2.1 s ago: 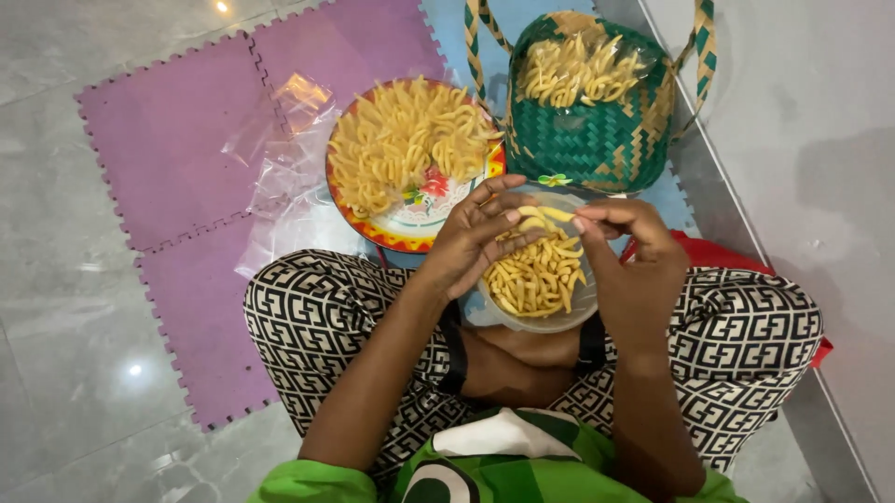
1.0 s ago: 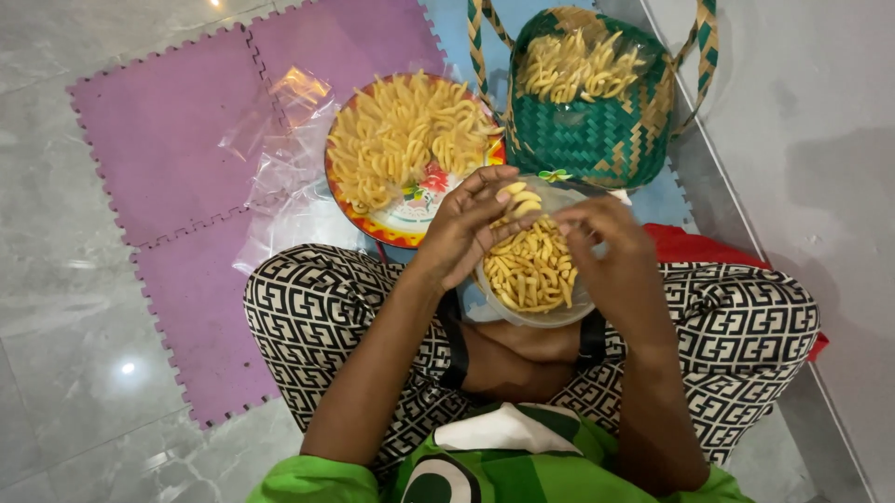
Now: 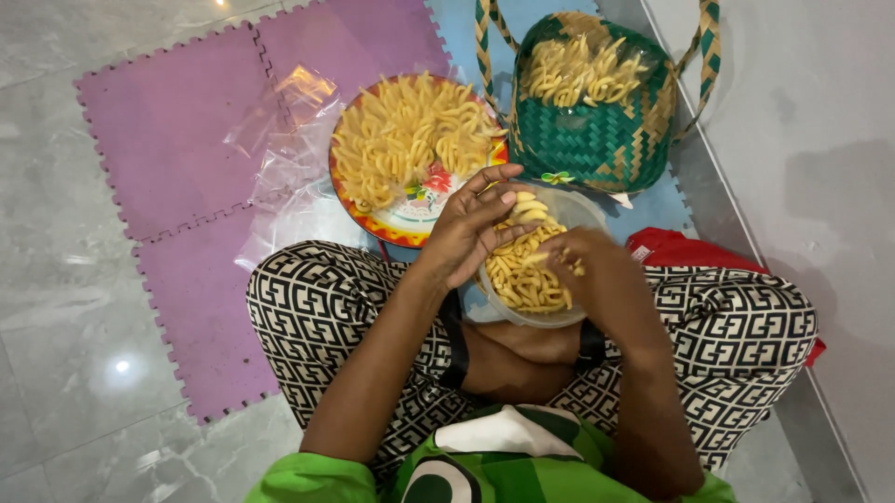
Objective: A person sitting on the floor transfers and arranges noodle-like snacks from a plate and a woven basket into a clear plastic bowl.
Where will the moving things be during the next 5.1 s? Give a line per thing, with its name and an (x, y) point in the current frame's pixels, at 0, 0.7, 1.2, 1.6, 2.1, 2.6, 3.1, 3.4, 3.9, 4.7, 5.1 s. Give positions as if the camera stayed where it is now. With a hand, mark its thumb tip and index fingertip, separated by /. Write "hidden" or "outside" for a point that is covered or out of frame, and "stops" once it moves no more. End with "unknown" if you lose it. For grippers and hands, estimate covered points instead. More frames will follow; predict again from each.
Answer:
small clear bag of yellow snacks: (527, 208) (536, 211) (535, 212) (531, 215) (535, 212) (441, 146) (442, 172) (438, 176) (434, 165) hidden hidden
curved yellow snack stick: (537, 257) (541, 196) (527, 192) (516, 199) (514, 198) hidden hidden hidden hidden hidden hidden
left hand: (510, 197)/(517, 169) (519, 202)/(528, 173) (521, 203)/(531, 177) (526, 216)/(528, 192) (523, 207)/(534, 188) (425, 150)/(414, 134) (427, 194)/(430, 182) (423, 190)/(429, 185) (431, 185)/(427, 165) (439, 192)/(435, 147) (438, 197)/(439, 145)
right hand: (547, 267)/(542, 248) (555, 206)/(558, 193) (558, 203)/(544, 187) (543, 218)/(529, 193) (567, 215)/(555, 183) (692, 219)/(709, 190) (676, 223)/(689, 191) (674, 223)/(687, 196) (667, 226)/(676, 196) (658, 228)/(668, 193) (656, 228)/(666, 194)

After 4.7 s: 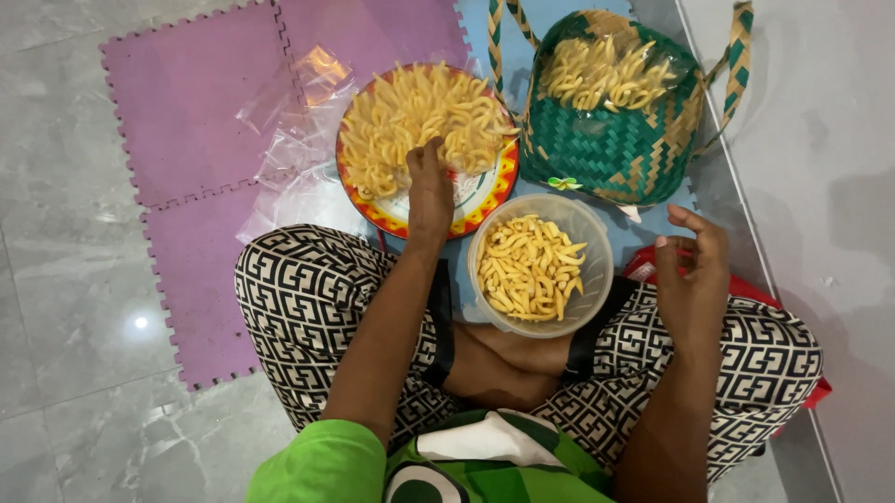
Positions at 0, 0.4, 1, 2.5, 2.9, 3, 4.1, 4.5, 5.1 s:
left hand: (441, 185)/(441, 139) (439, 190)/(445, 137) (451, 213)/(453, 204) (454, 214)/(445, 186) (452, 203)/(445, 170) (452, 203)/(446, 173) (450, 201)/(444, 174) (456, 205)/(448, 189) (451, 196)/(443, 171)
right hand: (660, 245)/(674, 209) (658, 244)/(673, 210) (658, 239)/(666, 211) (649, 240)/(656, 211) (647, 242)/(653, 211) stops

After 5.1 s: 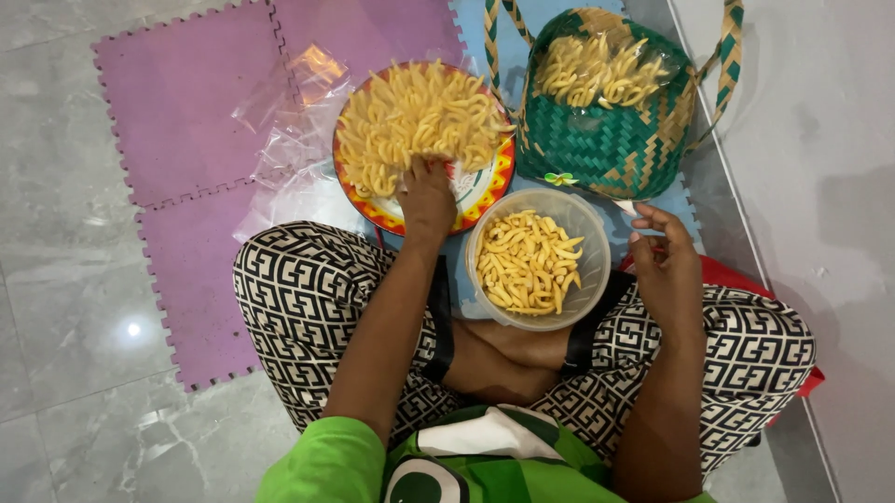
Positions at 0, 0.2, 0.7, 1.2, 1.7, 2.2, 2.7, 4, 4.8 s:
small clear packet of yellow snacks: hidden hidden hidden (441, 188) (441, 188) (441, 188) (431, 179) (406, 167) (402, 167)
left hand: (445, 195)/(437, 170) (447, 197)/(439, 171) (451, 201)/(440, 186) (400, 175)/(395, 168) (388, 178)/(383, 171) (387, 185)/(383, 178) (368, 169)/(358, 165) (361, 179)/(357, 173) (361, 179)/(359, 176)
right hand: (639, 236)/(639, 208) (639, 237)/(638, 210) (637, 238)/(635, 212) (635, 237)/(630, 214) (635, 236)/(630, 213) (454, 274)/(438, 267) (406, 211)/(415, 191) (393, 180)/(414, 138) (392, 176)/(418, 142)

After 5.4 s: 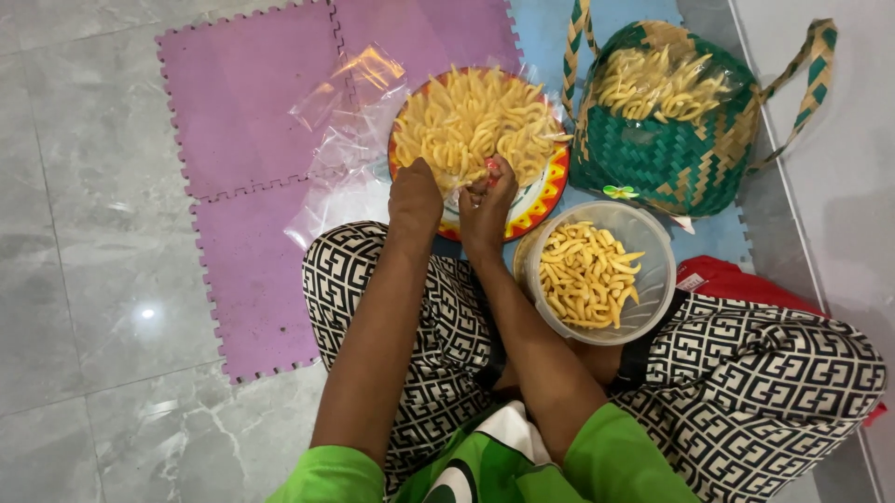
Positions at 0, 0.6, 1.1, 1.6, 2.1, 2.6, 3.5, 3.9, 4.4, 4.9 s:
left hand: (422, 179)/(422, 180) (423, 184)/(424, 180) (420, 182)/(420, 176) (416, 182)/(412, 170) (415, 184)/(410, 170) (425, 210)/(425, 199) (426, 201)/(427, 202) (410, 194)/(412, 195) (414, 192)/(413, 189) (415, 192)/(415, 189)
right hand: (466, 189)/(497, 156) (469, 185)/(494, 150) (470, 190)/(494, 157) (475, 199)/(496, 163) (478, 216)/(487, 176) (466, 228)/(452, 194) (451, 219)/(443, 203) (447, 226)/(446, 198) (461, 217)/(466, 182) (457, 196)/(472, 184)

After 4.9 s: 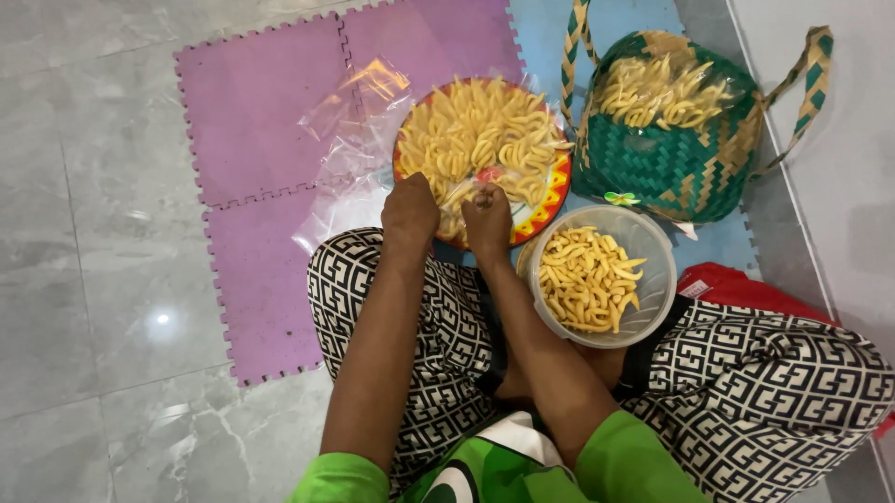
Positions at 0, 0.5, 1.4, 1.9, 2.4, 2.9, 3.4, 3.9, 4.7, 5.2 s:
small clear plastic bag: hidden hidden hidden hidden hidden hidden hidden (327, 224) (330, 218) (323, 192)
left hand: (421, 198)/(421, 194) (422, 198)/(423, 195) (495, 189)/(489, 187) (465, 182)/(449, 171) (439, 180)/(434, 166) (434, 179)/(431, 155) (418, 175)/(417, 149) (334, 124)/(332, 124) (369, 211)/(360, 206) (300, 168)/(293, 147)
right hand: (462, 201)/(478, 189) (459, 226)/(461, 215) (500, 213)/(540, 168) (480, 208)/(497, 159) (476, 205)/(487, 155) (475, 200)/(482, 164) (483, 205)/(493, 167) (452, 268)/(454, 225) (466, 305)/(455, 264) (483, 315)/(456, 285)

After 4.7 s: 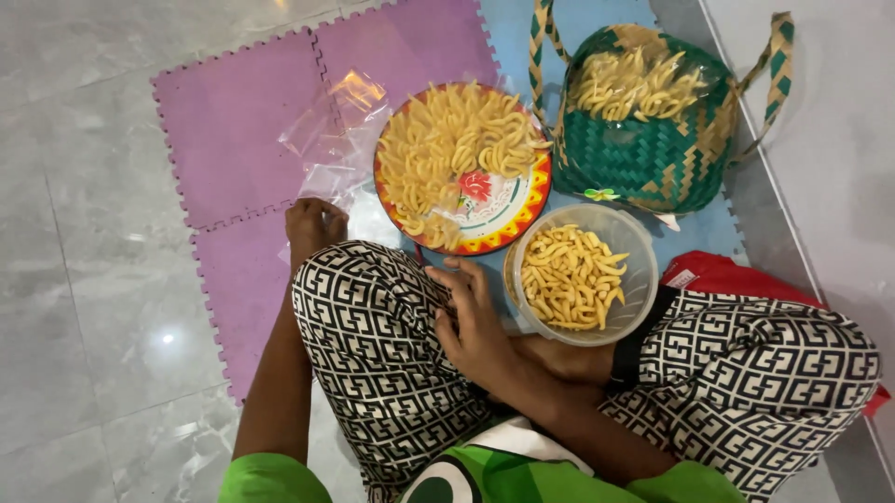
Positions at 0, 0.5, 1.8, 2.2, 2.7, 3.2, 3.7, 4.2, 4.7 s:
small clear plastic bag: (308, 231) (294, 206) (575, 211) (567, 214) (583, 219) (587, 220) (592, 227) (588, 236) (582, 234)
curved yellow snack stick: hidden hidden hidden hidden (624, 224) (604, 230) (596, 230) hidden hidden
left hand: (348, 220)/(339, 216) (272, 184)/(264, 163) (557, 208)/(555, 198) (558, 216)/(558, 206) (561, 223)/(566, 211) (557, 225)/(567, 216) (566, 231)/(580, 219) (577, 239)/(589, 233) (577, 227)/(586, 221)
right hand: (440, 306)/(426, 267) (453, 315)/(423, 288) (596, 224)/(599, 221) (586, 284)/(584, 277) (637, 230)/(643, 220) (620, 239)/(616, 230) (616, 232)/(617, 226) (585, 266)/(583, 253) (584, 272)/(572, 244)

